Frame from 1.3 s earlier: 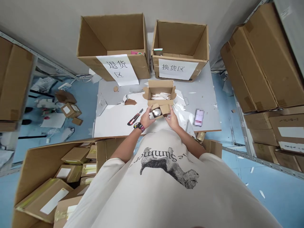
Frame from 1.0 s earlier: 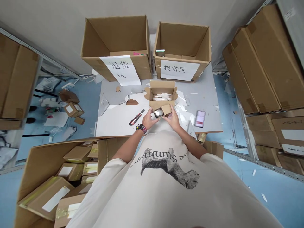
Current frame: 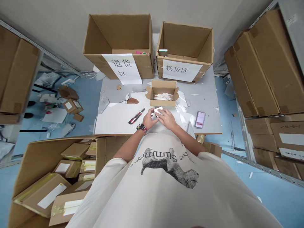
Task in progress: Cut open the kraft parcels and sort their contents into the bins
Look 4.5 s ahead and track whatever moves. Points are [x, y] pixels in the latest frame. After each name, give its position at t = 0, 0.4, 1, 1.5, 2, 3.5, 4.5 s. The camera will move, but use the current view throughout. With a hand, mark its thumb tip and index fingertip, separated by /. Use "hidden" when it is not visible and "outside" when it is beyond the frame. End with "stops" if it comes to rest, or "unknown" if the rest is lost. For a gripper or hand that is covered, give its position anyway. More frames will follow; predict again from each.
small white and green product box: [158, 112] [158, 113] [158, 113] [157, 114] [159, 114] [159, 116] [168, 96]
left hand: [159, 118]/[156, 109] [159, 118]/[156, 109] [159, 119]/[155, 110] [158, 120]/[156, 111] [159, 120]/[159, 109] [159, 121]/[158, 112] [167, 105]/[168, 92]
right hand: [158, 118]/[154, 114] [158, 119]/[154, 115] [163, 114]/[160, 108] [162, 112]/[158, 109] [163, 112]/[162, 110] [163, 116]/[163, 112] [169, 105]/[175, 90]

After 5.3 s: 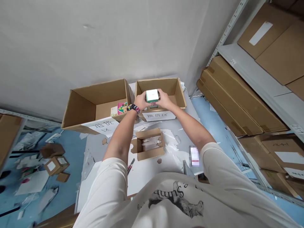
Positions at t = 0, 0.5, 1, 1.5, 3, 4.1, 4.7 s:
small white and green product box: [152, 96] [152, 108] stops
white packing paper: [171, 146] [171, 146] [171, 146] [171, 146] [172, 141] [149, 143] [152, 142]
left hand: [154, 105]/[149, 93] [151, 112]/[150, 104] [142, 119]/[143, 113] [135, 147]/[133, 141] [136, 151]/[135, 149] stops
right hand: [153, 103]/[153, 91] [155, 111]/[152, 102] [157, 116]/[154, 111] [164, 137]/[165, 131] [178, 153]/[176, 149] [150, 142]/[150, 136] [187, 159]/[187, 155]

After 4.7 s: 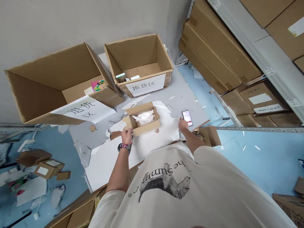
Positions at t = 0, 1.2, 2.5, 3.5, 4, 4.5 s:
small open kraft box: [143, 118] [152, 121] [250, 157] hidden hidden hidden
white packing paper: [144, 118] [152, 120] [250, 158] hidden hidden hidden
left hand: [131, 127]/[130, 126] [140, 127]/[139, 126] unknown
right hand: [181, 123]/[180, 121] [167, 120]/[168, 119] [265, 178]/[265, 178] [158, 130]/[158, 128] [129, 148]/[130, 144] [116, 194]/[118, 188]

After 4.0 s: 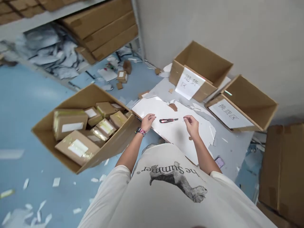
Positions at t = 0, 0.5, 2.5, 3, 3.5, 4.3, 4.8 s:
taped kraft parcel with white labels: [77, 148] [77, 148] [102, 106] [161, 95] [169, 99] [172, 102] [172, 102]
left hand: [154, 119]/[154, 117] [120, 138]/[121, 136] unknown
right hand: [184, 119]/[183, 119] [150, 123]/[150, 123] [114, 107]/[118, 103] [168, 103]/[171, 97] [169, 109]/[175, 103] [95, 120]/[92, 119] [77, 126]/[71, 123]

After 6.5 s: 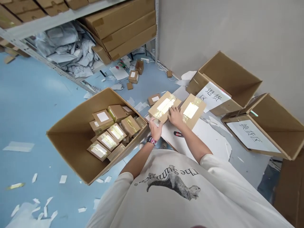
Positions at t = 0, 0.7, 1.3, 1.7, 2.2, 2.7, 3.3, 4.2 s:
red and black utility knife: [179, 134] [179, 134] [179, 134] [179, 134] [179, 134] [179, 134] [184, 135] [217, 149]
taped kraft parcel with white labels: [164, 107] [165, 107] [165, 108] [167, 109] [172, 101] stops
left hand: [161, 123]/[156, 118] [163, 118]/[158, 108] [154, 112]/[154, 115] [156, 112]/[155, 112] [158, 109]/[157, 108] [173, 126]/[175, 126] [178, 136]/[179, 132] [205, 138]/[205, 135]
right hand: [168, 116]/[167, 109] [186, 118]/[188, 111] [174, 101]/[178, 97] [172, 98]/[177, 98] [178, 108]/[182, 102] [189, 122]/[192, 114] [205, 142]/[204, 136] [213, 149]/[212, 145]

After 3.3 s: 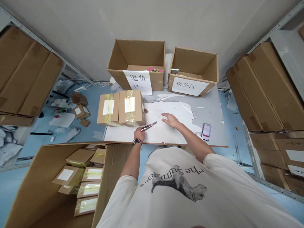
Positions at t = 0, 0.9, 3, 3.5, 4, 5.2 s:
red and black utility knife: [148, 127] [176, 116] [189, 123] stops
taped kraft parcel with white labels: [131, 107] [131, 107] [162, 127] [161, 123] [161, 122] [159, 120]
left hand: [144, 132]/[144, 128] [163, 116]/[162, 113] [146, 124]/[146, 124] [144, 127]/[144, 119] [141, 121]/[144, 119] [145, 123]/[146, 117]
right hand: [163, 119]/[160, 115] [175, 119]/[173, 116] unknown

